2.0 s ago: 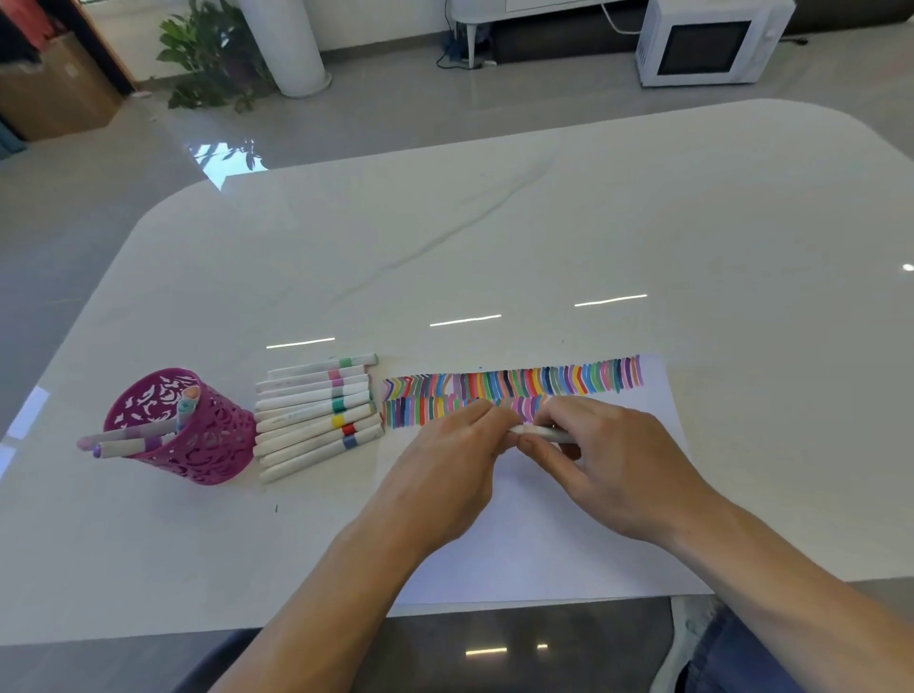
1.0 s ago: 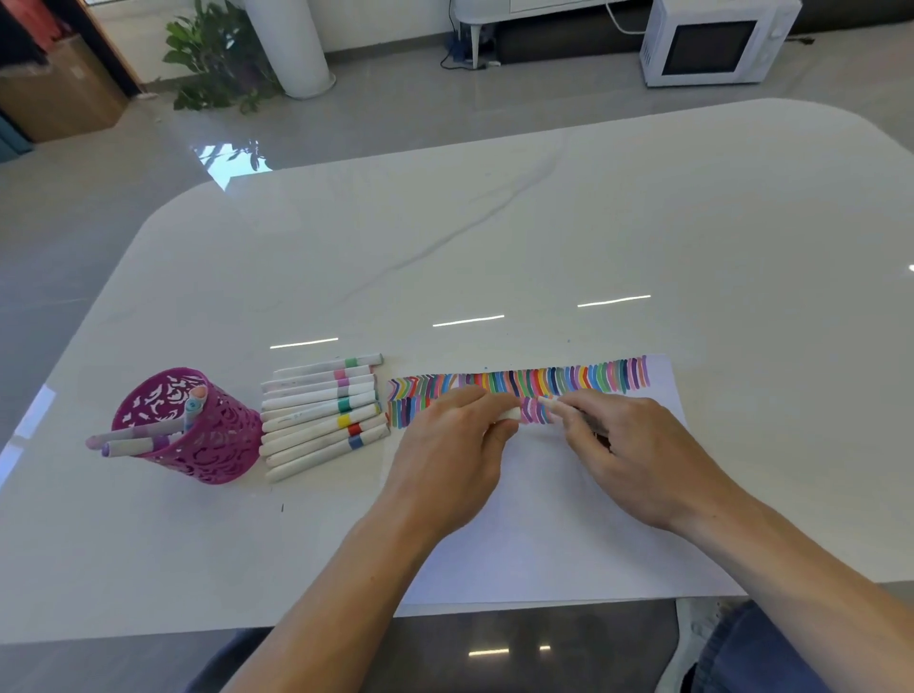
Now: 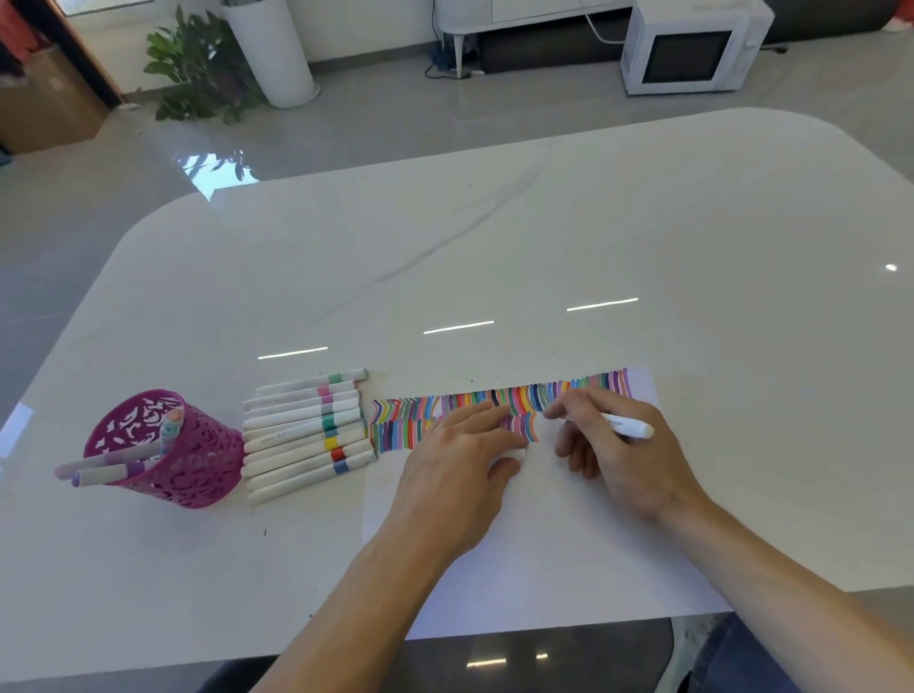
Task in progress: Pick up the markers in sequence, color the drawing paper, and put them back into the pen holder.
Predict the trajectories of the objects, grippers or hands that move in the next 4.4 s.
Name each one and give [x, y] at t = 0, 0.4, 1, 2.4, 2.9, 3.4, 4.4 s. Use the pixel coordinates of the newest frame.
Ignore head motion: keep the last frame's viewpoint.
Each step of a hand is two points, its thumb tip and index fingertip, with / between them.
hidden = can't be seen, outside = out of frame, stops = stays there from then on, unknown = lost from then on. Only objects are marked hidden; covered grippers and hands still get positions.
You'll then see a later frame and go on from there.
white marker with pale peach band: [607, 421] [597, 433] [597, 438] [568, 384] [540, 394] [542, 392] [402, 387]
left hand: [516, 455]/[531, 436] [516, 455]/[533, 437] [515, 452]/[531, 429] [461, 420]/[476, 425] [465, 422]/[486, 427] [469, 420]/[481, 441] [372, 389]/[366, 368]
right hand: [567, 395]/[554, 418] [556, 415]/[583, 425] [550, 426]/[580, 434] [542, 378]/[533, 391] [518, 387]/[516, 407] [524, 389]/[517, 406] [470, 401]/[463, 415]

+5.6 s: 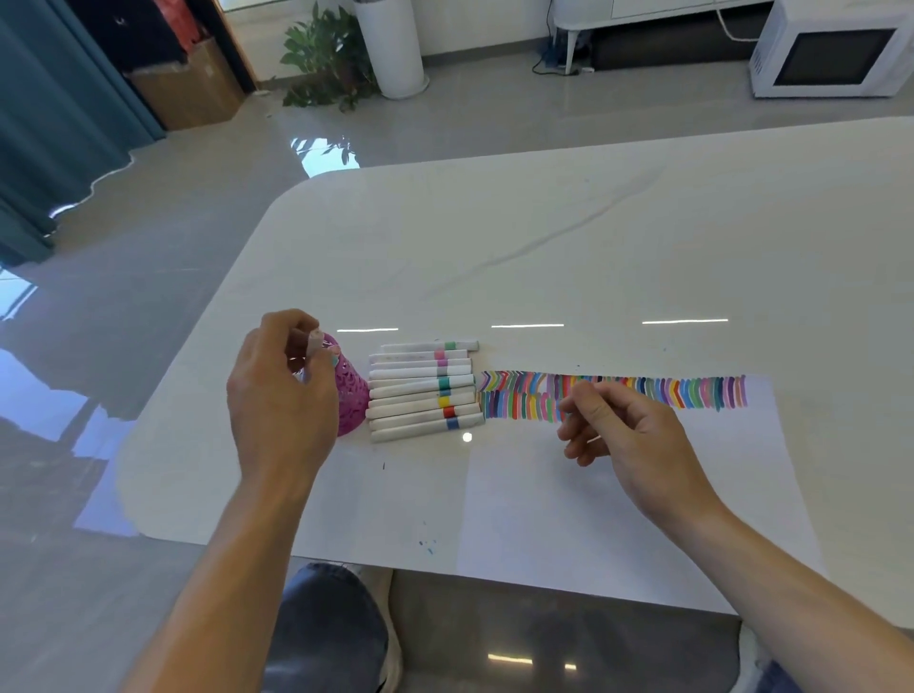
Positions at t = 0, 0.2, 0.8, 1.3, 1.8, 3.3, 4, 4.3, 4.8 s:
white marker with pale peach band: [313, 347] [315, 350] [320, 359] [325, 366] stops
white marker with blue band: [427, 427] [427, 427] [427, 427] [427, 427] [469, 432] [563, 398] [606, 441] stops
left hand: [323, 337]/[317, 324] [336, 338]/[332, 334] [360, 345]/[357, 324] [456, 408]/[463, 399] [470, 418]/[474, 415] [544, 379]/[547, 361] [564, 425]/[578, 418] [542, 433]/[574, 425] [557, 427]/[584, 421]
right hand: [582, 386]/[558, 411] [583, 385]/[559, 414] [583, 392]/[556, 421] [587, 396]/[565, 423] [585, 402]/[564, 429] [569, 415]/[557, 406] [569, 444]/[576, 445] [565, 446]/[589, 468] [572, 442]/[615, 469]

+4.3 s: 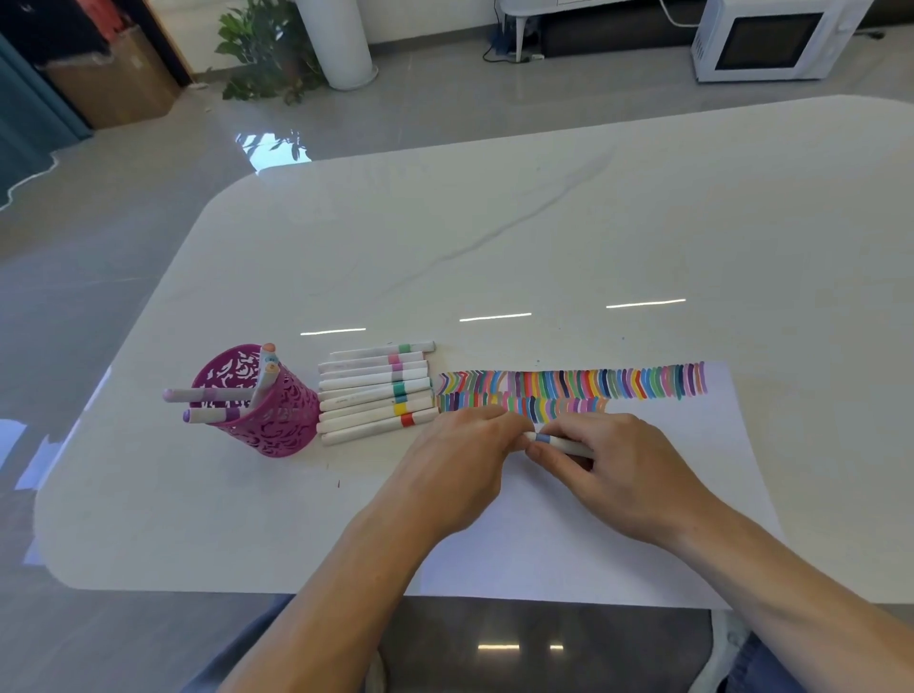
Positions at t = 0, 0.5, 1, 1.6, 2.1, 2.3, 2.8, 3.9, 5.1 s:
white marker with blue band: [566, 444] [570, 445] [582, 439] [610, 408] [650, 418] [693, 414] [692, 418] [681, 424] [653, 355]
left hand: [503, 436]/[535, 425] [517, 429]/[545, 421] [506, 412]/[529, 410] [530, 412]/[541, 397] [575, 423]/[586, 410] [594, 434]/[602, 419] [589, 438]/[606, 427] [591, 438]/[607, 426] [530, 381]/[545, 376]
right hand: [526, 450]/[552, 470] [532, 445]/[578, 470] [543, 430]/[585, 466] [605, 402]/[599, 399] [637, 411]/[630, 392] [638, 400]/[642, 404] [647, 405]/[659, 403] [640, 424]/[663, 425] [628, 346]/[616, 363]

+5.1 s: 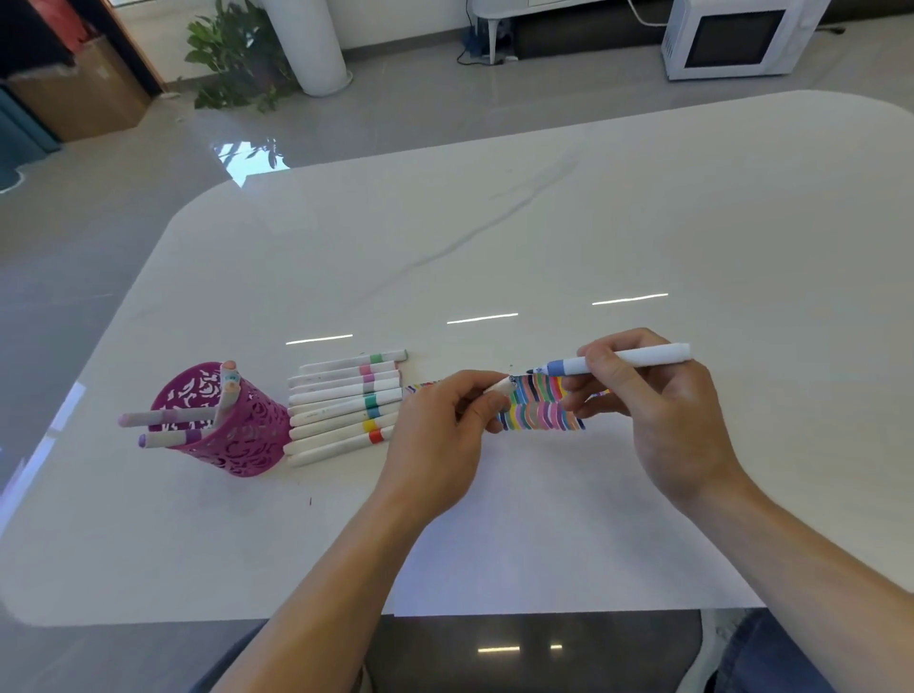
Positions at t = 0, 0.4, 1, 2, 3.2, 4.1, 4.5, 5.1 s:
white marker with blue band: [614, 360] [579, 379] [578, 382] [530, 396] [209, 368] [231, 384] [164, 425] [164, 425]
white marker with red band: [344, 447] [344, 447] [344, 447] [344, 447] [344, 447] [344, 447] [344, 447] [383, 442]
left hand: [499, 389]/[514, 383] [501, 398]/[519, 390] [498, 400]/[519, 409] [456, 398]/[467, 387] [197, 374]/[196, 350] [241, 387]/[226, 364] [330, 409]/[335, 387] [381, 439]/[389, 419]
right hand: [594, 350]/[583, 367] [566, 367]/[554, 383] [564, 374]/[547, 386] [525, 403]/[522, 395] [486, 466]/[477, 460] stops

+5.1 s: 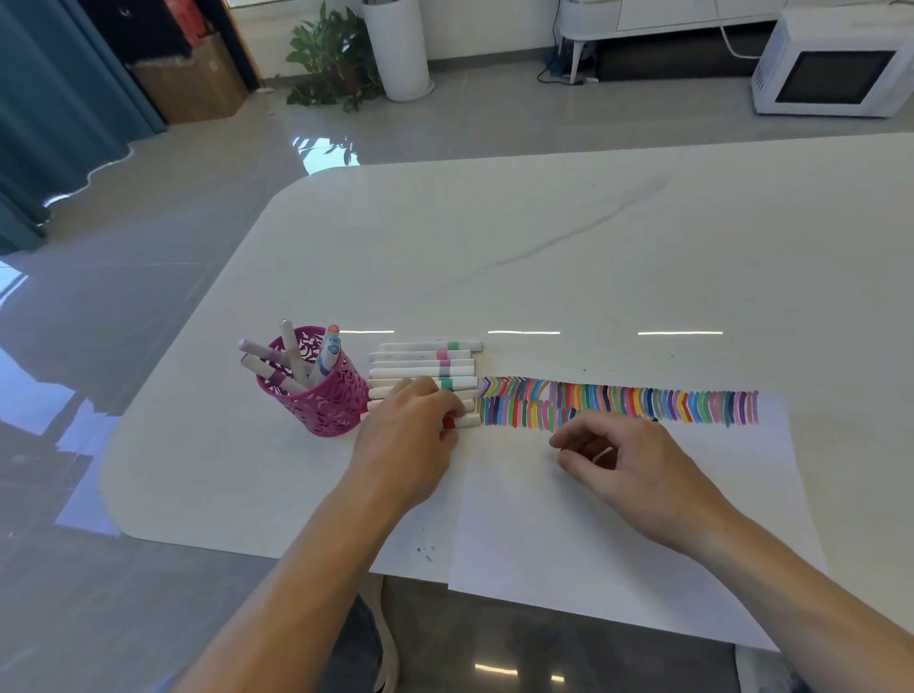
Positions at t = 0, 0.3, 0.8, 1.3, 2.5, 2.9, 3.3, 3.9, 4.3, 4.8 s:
white marker with red band: [457, 421] [462, 427] [524, 377] [608, 407] [735, 442] [734, 442] [771, 423] [752, 425] [791, 419] [754, 443]
left hand: [456, 419]/[465, 402] [454, 419]/[468, 409] [511, 381]/[537, 326] [579, 390]/[583, 357] [649, 423]/[664, 421] [645, 423]/[663, 421] [629, 414]/[638, 408] [627, 452]/[627, 438] [622, 457]/[622, 443] [620, 456]/[619, 445]
right hand: [558, 455]/[551, 451] [558, 452]/[549, 450] [560, 443]/[549, 437] [579, 432]/[570, 412] [667, 444]/[673, 454] [673, 443]/[691, 467] [701, 406]/[727, 454] [728, 405]/[691, 390] [702, 383]/[692, 405] [687, 426]/[708, 437]

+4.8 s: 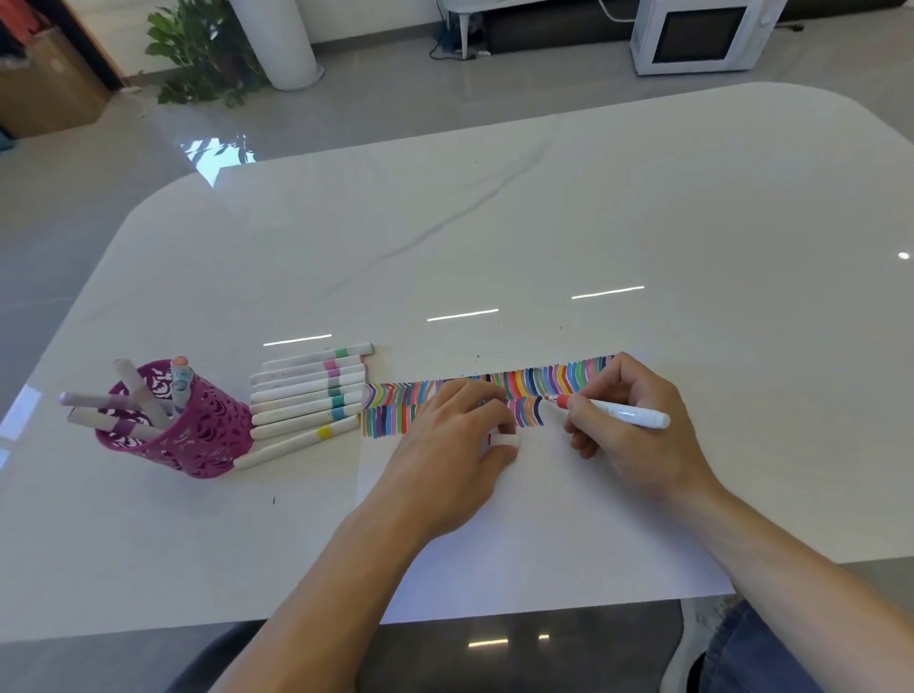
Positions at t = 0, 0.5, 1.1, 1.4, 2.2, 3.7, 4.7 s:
white marker with red band: [614, 412] [604, 413] [611, 416] [622, 407] [587, 355] [526, 368] [299, 377]
left hand: [513, 440]/[513, 429] [512, 440]/[514, 427] [513, 439]/[515, 430] [513, 440]/[515, 431] [467, 398]/[484, 395] [444, 384]/[470, 387] [292, 348]/[300, 336]
right hand: [571, 399]/[590, 406] [565, 398]/[585, 412] [568, 414]/[597, 424] [576, 402]/[603, 414] [554, 358]/[543, 364] [508, 364]/[504, 378] [443, 465]/[436, 439]

